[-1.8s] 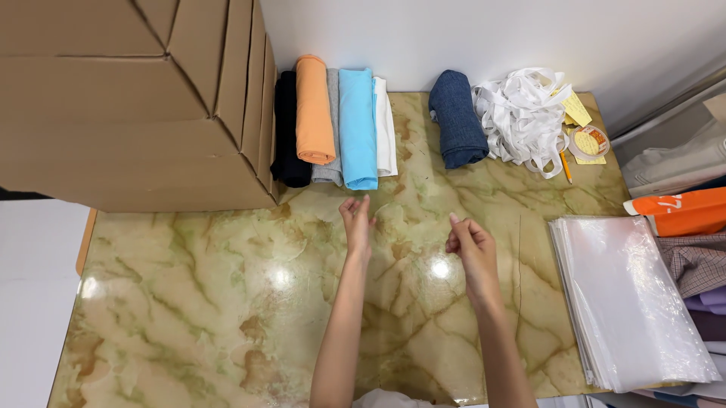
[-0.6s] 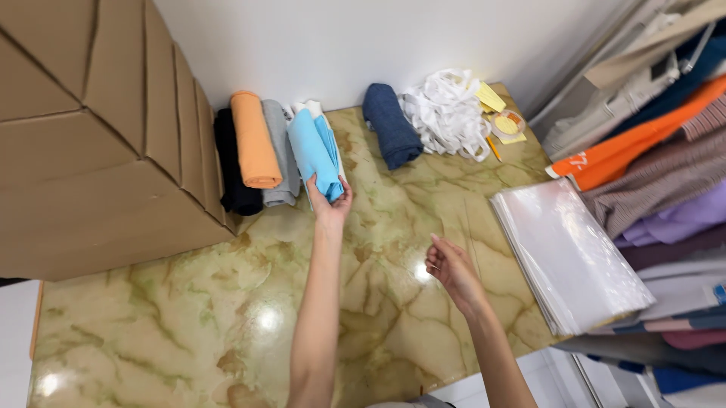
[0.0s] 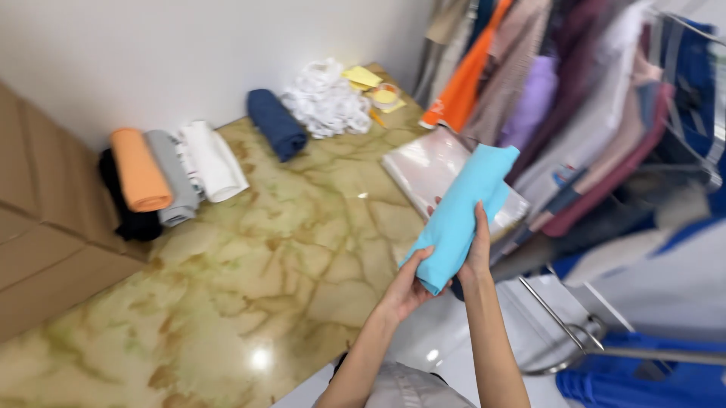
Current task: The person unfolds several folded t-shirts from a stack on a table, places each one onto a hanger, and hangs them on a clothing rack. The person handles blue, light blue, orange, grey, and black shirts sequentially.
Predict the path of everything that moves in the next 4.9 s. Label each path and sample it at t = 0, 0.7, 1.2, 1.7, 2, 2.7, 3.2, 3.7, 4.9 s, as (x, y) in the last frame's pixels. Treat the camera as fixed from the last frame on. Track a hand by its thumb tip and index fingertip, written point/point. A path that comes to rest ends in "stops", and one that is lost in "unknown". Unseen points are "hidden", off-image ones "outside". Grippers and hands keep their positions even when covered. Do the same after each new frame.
light blue polo shirt: (463, 218) (639, 314) (665, 334) (686, 336) (692, 346) (694, 376) (673, 377) (614, 351) (694, 374)
left hand: (433, 243)/(434, 260) (685, 307)/(595, 265) (642, 299)/(573, 278) (628, 293)/(555, 279) (608, 306)/(536, 291) (562, 340)/(510, 316) (545, 335)/(503, 313) (613, 320)/(562, 302) outside/(661, 317)
right hand: (477, 198)/(452, 200) (641, 283)/(615, 282) (709, 298)/(672, 294) outside/(719, 301) outside/(725, 312) outside/(721, 333) outside (712, 352)/(718, 324) (662, 320)/(634, 308)

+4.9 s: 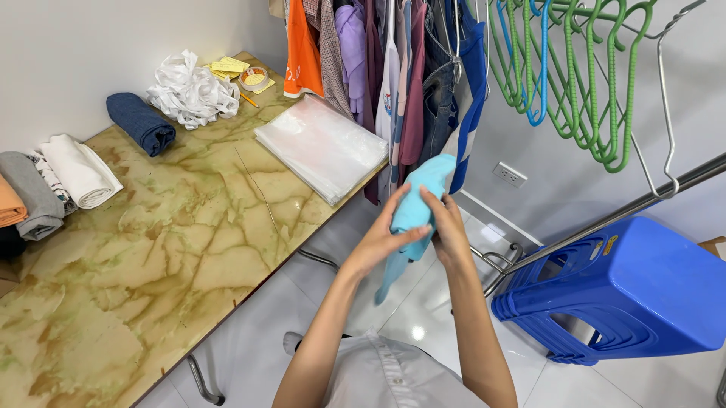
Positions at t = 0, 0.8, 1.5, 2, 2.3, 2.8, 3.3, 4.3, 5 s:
light blue polo shirt: (417, 210) (364, 248) (406, 240) (414, 234) (405, 234) (383, 226) (369, 209) (366, 215) (365, 217)
green plastic hanger: hidden hidden hidden hidden hidden (511, 12) (514, 9) (544, 122) (409, 189)
left hand: (434, 229)/(412, 180) (346, 203)/(350, 213) (394, 216)/(388, 208) (355, 197)/(361, 209) (374, 174)/(365, 184) (403, 165)/(391, 176) (384, 148)/(372, 159) (384, 151)/(370, 161) (365, 145)/(358, 156)
right hand: (419, 185)/(423, 189) (367, 233)/(378, 182) (425, 191)/(423, 192) (456, 193)/(459, 191) (469, 189)/(477, 182) (492, 93)/(495, 84) (506, 75)/(515, 69) (541, 124)/(530, 118) (408, 191)/(407, 208)

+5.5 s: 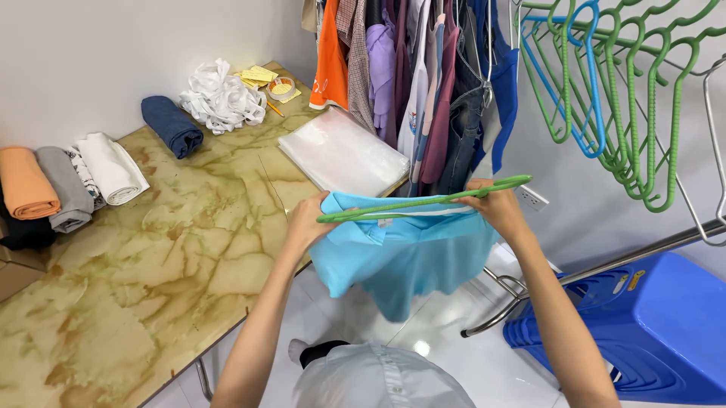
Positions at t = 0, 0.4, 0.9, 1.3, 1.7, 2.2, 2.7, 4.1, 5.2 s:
light blue polo shirt: (403, 249) (406, 243) (433, 255) (432, 279) (440, 271) (392, 257) (384, 259) (417, 247) (431, 242)
green plastic hanger: (425, 202) (437, 205) (439, 215) (446, 225) (449, 220) (435, 202) (397, 198) (419, 184) (431, 172)
left hand: (351, 220)/(335, 210) (338, 221)/(331, 205) (348, 204)/(341, 204) (404, 232)/(393, 219) (411, 233)/(393, 233) (395, 229)/(379, 227) (376, 228)/(361, 226) (395, 219)/(368, 233) (417, 218)/(412, 215)
right hand: (457, 195)/(478, 207) (471, 205)/(495, 214) (478, 222)/(498, 231) (462, 212)/(469, 231) (460, 206)/(465, 206) (456, 216)/(474, 195) (454, 211)/(454, 200) (476, 215)/(474, 211) (481, 215)/(474, 219)

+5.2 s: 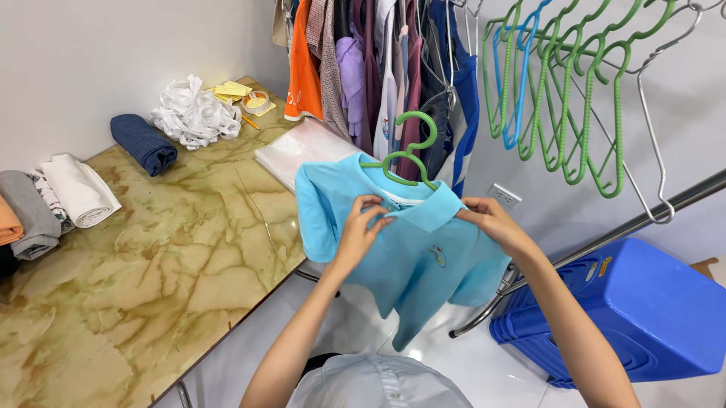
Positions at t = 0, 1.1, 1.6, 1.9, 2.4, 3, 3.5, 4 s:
light blue polo shirt: (406, 240) (537, 309) (519, 262) (480, 226) (451, 169) (456, 130) (450, 135) (460, 122)
green plastic hanger: (400, 172) (470, 210) (499, 160) (483, 120) (484, 51) (485, 23) (487, 21) (494, 6)
left hand: (392, 218)/(387, 215) (448, 176)/(449, 168) (453, 137)/(449, 119) (438, 130)/(429, 118) (447, 123)/(432, 124) (436, 122)/(421, 120) (442, 116)/(426, 119) (438, 122)/(423, 120)
right hand: (450, 210)/(444, 215) (551, 247)/(539, 233) (538, 211)/(525, 199) (505, 183)/(502, 172) (474, 112)/(471, 103) (473, 83)/(478, 80) (472, 87)/(476, 85) (478, 65)/(488, 62)

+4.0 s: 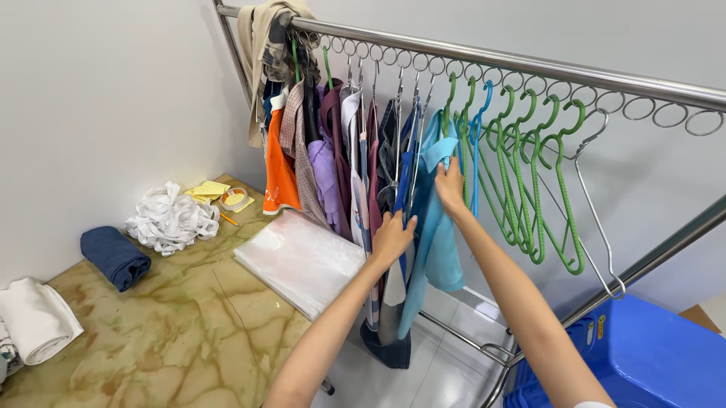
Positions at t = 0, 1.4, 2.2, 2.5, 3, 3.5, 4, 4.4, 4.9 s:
light blue polo shirt: (436, 215) (453, 210) stops
light orange t-shirt: outside outside outside outside outside (135, 274) (327, 288) (339, 311) (330, 327)
left hand: (415, 217)/(400, 214) (130, 303)/(145, 296) outside outside outside (122, 332)/(119, 315) (298, 297)/(314, 304) (333, 314)/(335, 310) (263, 329)/(264, 333)
right hand: (442, 162)/(450, 156) (186, 262)/(183, 257) (128, 351)/(125, 336) (130, 348)/(126, 337) (95, 306)/(114, 296) (137, 270)/(181, 259) (334, 277)/(324, 278) (357, 292)/(322, 291) (386, 282)/(355, 276)

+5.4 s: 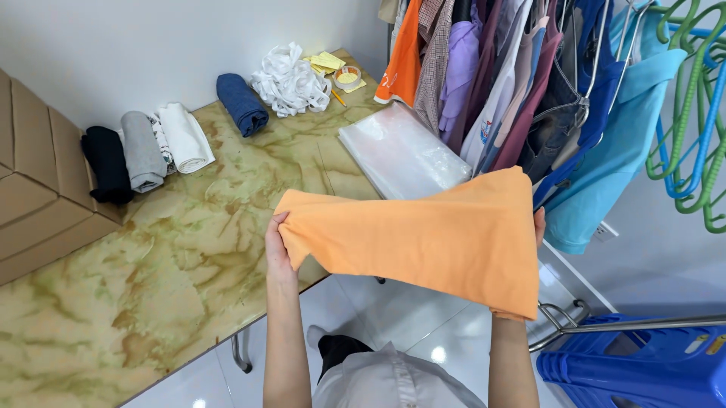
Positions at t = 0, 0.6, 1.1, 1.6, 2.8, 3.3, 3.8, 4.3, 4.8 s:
light orange t-shirt: (425, 238) (516, 263) (445, 253) (440, 260) (462, 256) (465, 251) (446, 268) (409, 286) (455, 280)
left hand: (293, 210)/(299, 209) (386, 198)/(387, 197) (463, 227)/(447, 221) (449, 217)/(442, 224) (442, 245)/(442, 244) (430, 225)/(442, 226) (429, 242)/(432, 234) (431, 249)/(431, 245) (470, 234)/(459, 245)
right hand: (524, 204)/(498, 191) (547, 217)/(529, 211) (473, 232)/(472, 209) (437, 226)/(446, 224) (492, 240)/(486, 230) (494, 244)/(486, 236) (551, 238)/(551, 240) (422, 267)/(426, 270) (441, 264)/(449, 268)

